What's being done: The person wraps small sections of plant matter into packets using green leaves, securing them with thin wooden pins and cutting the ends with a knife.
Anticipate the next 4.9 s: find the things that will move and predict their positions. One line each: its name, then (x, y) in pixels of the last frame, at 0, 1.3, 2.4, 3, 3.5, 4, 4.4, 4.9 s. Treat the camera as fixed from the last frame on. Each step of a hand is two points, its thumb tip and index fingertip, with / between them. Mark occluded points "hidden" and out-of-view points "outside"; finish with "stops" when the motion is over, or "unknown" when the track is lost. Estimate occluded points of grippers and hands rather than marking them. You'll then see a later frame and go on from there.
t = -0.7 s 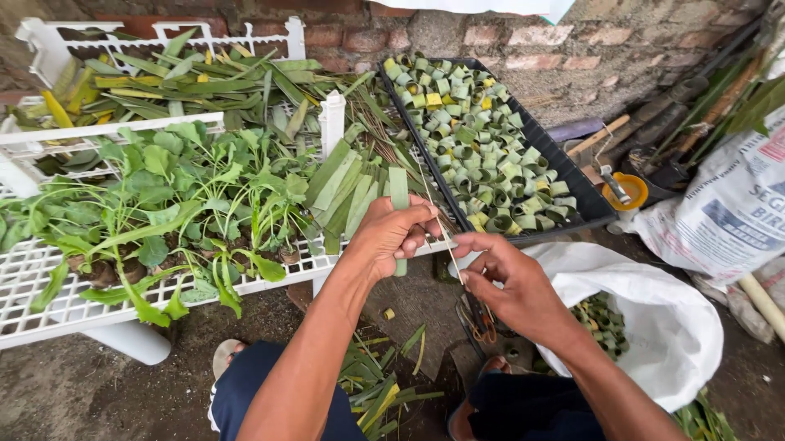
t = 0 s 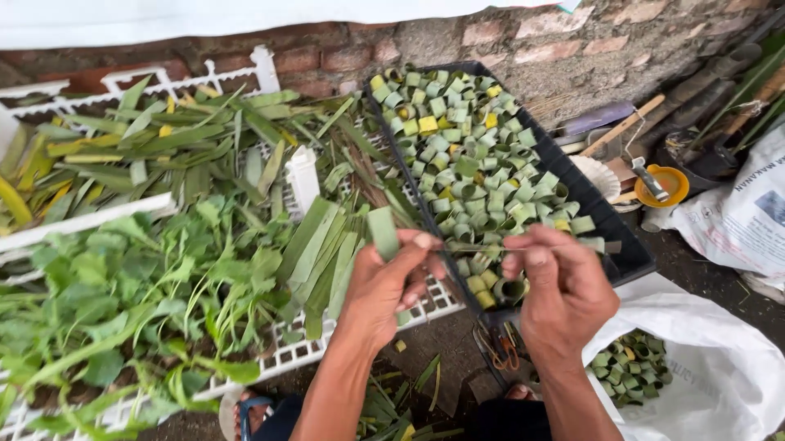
green leaf strip: (388, 245) (447, 307) (477, 284) (484, 282) (477, 286) (456, 260) (456, 259) (463, 272)
thin wooden pin: (481, 249) (481, 267) (529, 284) (533, 281) (519, 289) (493, 283) (474, 278) hidden
left hand: (429, 243)/(436, 245) (469, 277)/(474, 309) (464, 284)/(453, 239) (462, 282)/(485, 263) (476, 288)/(463, 280) (448, 269)/(446, 255) (451, 271)/(444, 250) (459, 280)/(458, 263)
right hand: (525, 250)/(533, 230) (476, 283)/(474, 251) (495, 292)/(500, 263) (494, 277)/(492, 267) (494, 280)/(491, 268) (510, 272)/(486, 248) (488, 286)/(478, 263) (477, 287)/(466, 269)

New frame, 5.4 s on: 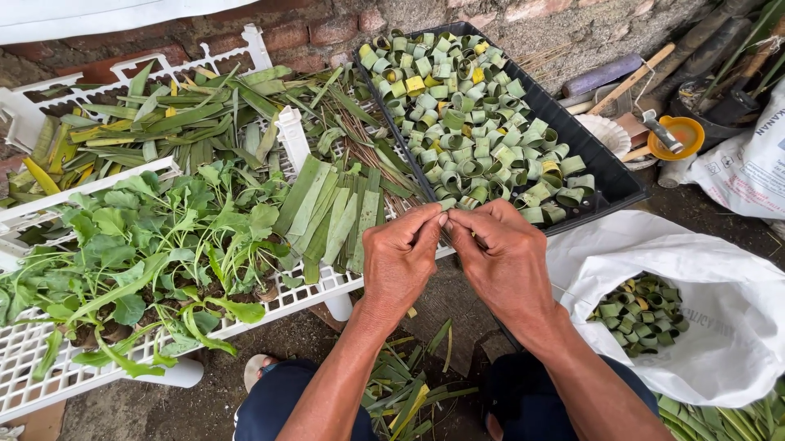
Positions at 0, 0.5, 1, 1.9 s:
left hand: (437, 216)/(441, 201) (440, 221)/(450, 213) (439, 222)/(449, 220) (420, 225)/(429, 217)

